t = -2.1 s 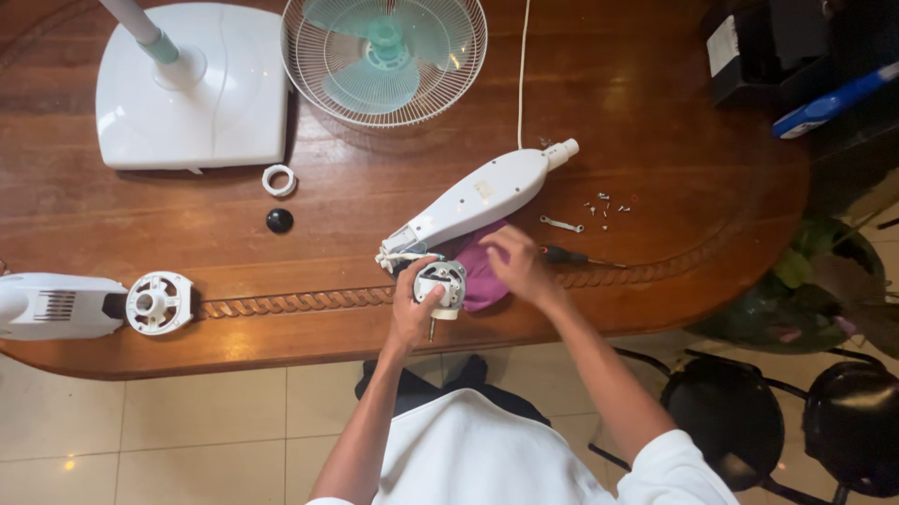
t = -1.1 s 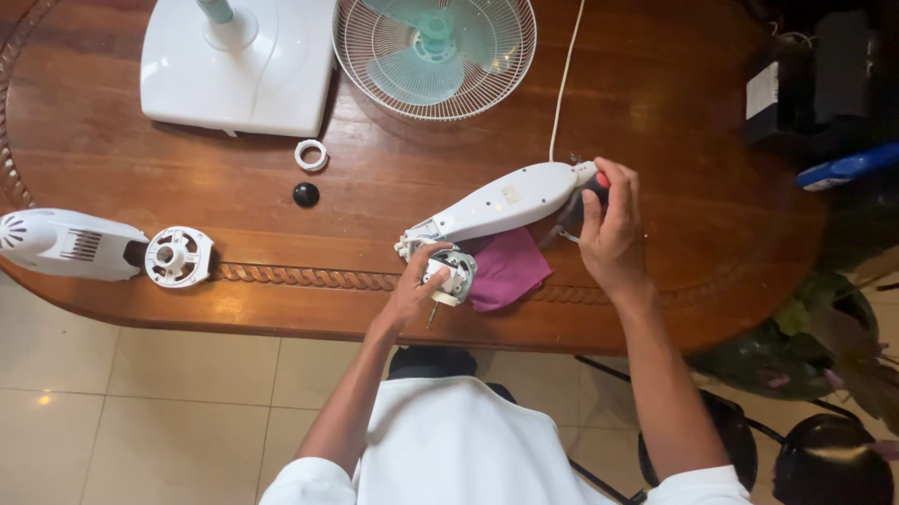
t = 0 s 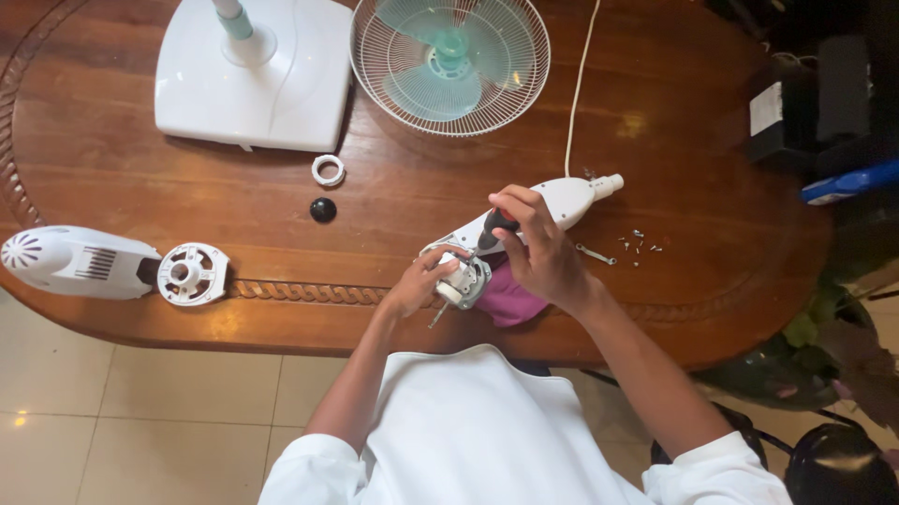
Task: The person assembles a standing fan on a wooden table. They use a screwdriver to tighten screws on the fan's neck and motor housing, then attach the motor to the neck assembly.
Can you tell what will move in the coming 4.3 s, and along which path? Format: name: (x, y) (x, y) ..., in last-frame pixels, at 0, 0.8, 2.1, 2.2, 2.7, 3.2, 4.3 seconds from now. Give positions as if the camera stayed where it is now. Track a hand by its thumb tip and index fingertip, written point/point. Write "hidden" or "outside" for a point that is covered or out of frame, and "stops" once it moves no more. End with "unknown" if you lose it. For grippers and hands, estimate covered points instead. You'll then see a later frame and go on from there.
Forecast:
left hand: (456, 266)/(466, 260) (454, 258)/(466, 254) (468, 254)/(474, 252) (476, 256)/(480, 255) stops
right hand: (493, 231)/(496, 198) (487, 217)/(487, 182) (482, 223)/(486, 194) (483, 223)/(504, 189) (487, 227)/(512, 189) (483, 236)/(485, 187) (483, 229)/(490, 194)

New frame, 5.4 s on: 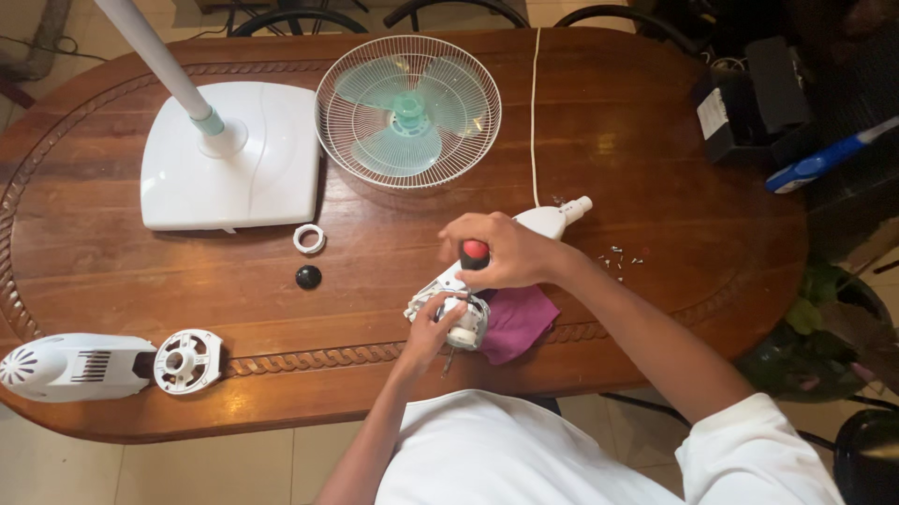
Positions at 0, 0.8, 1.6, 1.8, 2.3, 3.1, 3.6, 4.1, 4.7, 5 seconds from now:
black screwdriver with red cap: (473, 260) (473, 270) (466, 255) (489, 245) (498, 295) (514, 312) stops
right hand: (462, 279)/(447, 243) (451, 286)/(452, 280) (432, 252)/(451, 264) (456, 242)/(470, 243) (494, 303)/(492, 282) (770, 411)/(829, 407) (658, 414)/(739, 439) (712, 392)/(761, 423) (493, 275)/(484, 273) (554, 293)/(552, 291)

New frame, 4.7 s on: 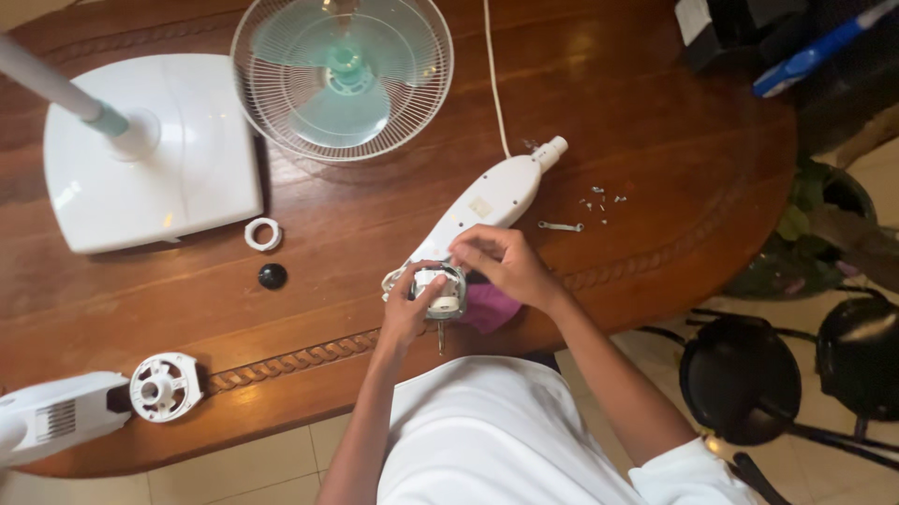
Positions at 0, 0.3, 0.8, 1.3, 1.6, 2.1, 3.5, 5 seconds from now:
small metal screw: hidden hidden hidden hidden hidden (537, 230) (457, 300) hidden
left hand: (441, 280)/(438, 270) (448, 271)/(444, 262) (453, 277)/(448, 266) (455, 282)/(447, 266) (455, 283)/(447, 267) (451, 280)/(445, 268) (439, 292)/(437, 276) (453, 306)/(445, 289)
right hand: (460, 253)/(451, 251) (532, 243)/(529, 242) (579, 212)/(594, 203) (577, 205)/(584, 198) (570, 202)/(579, 197) (542, 232)/(539, 228) (461, 307)/(459, 301) (460, 259)/(458, 257)

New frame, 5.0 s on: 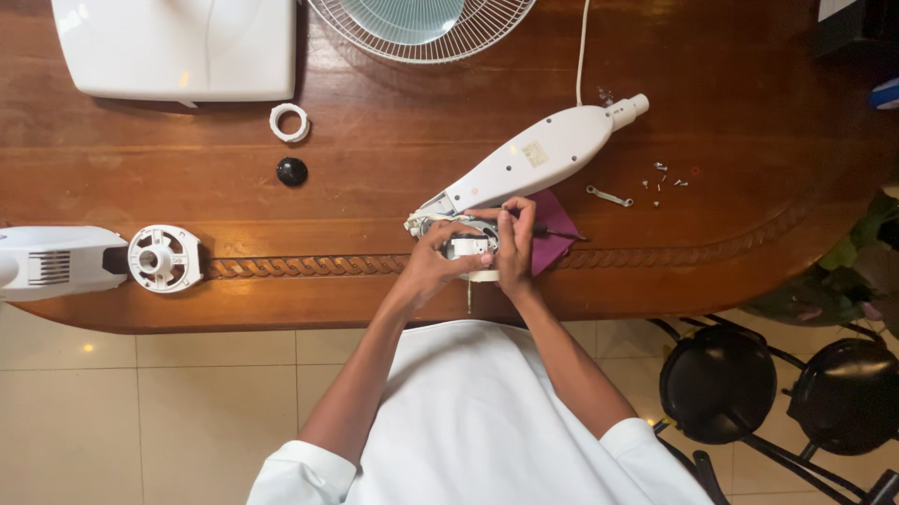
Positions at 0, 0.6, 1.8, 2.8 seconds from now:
left hand: (489, 263)/(481, 240) (484, 264)/(478, 240) (494, 268)/(479, 259) (508, 299)/(499, 249)
right hand: (506, 212)/(503, 208) (503, 212)/(501, 207) (503, 216)/(498, 212) (522, 245)/(520, 239)

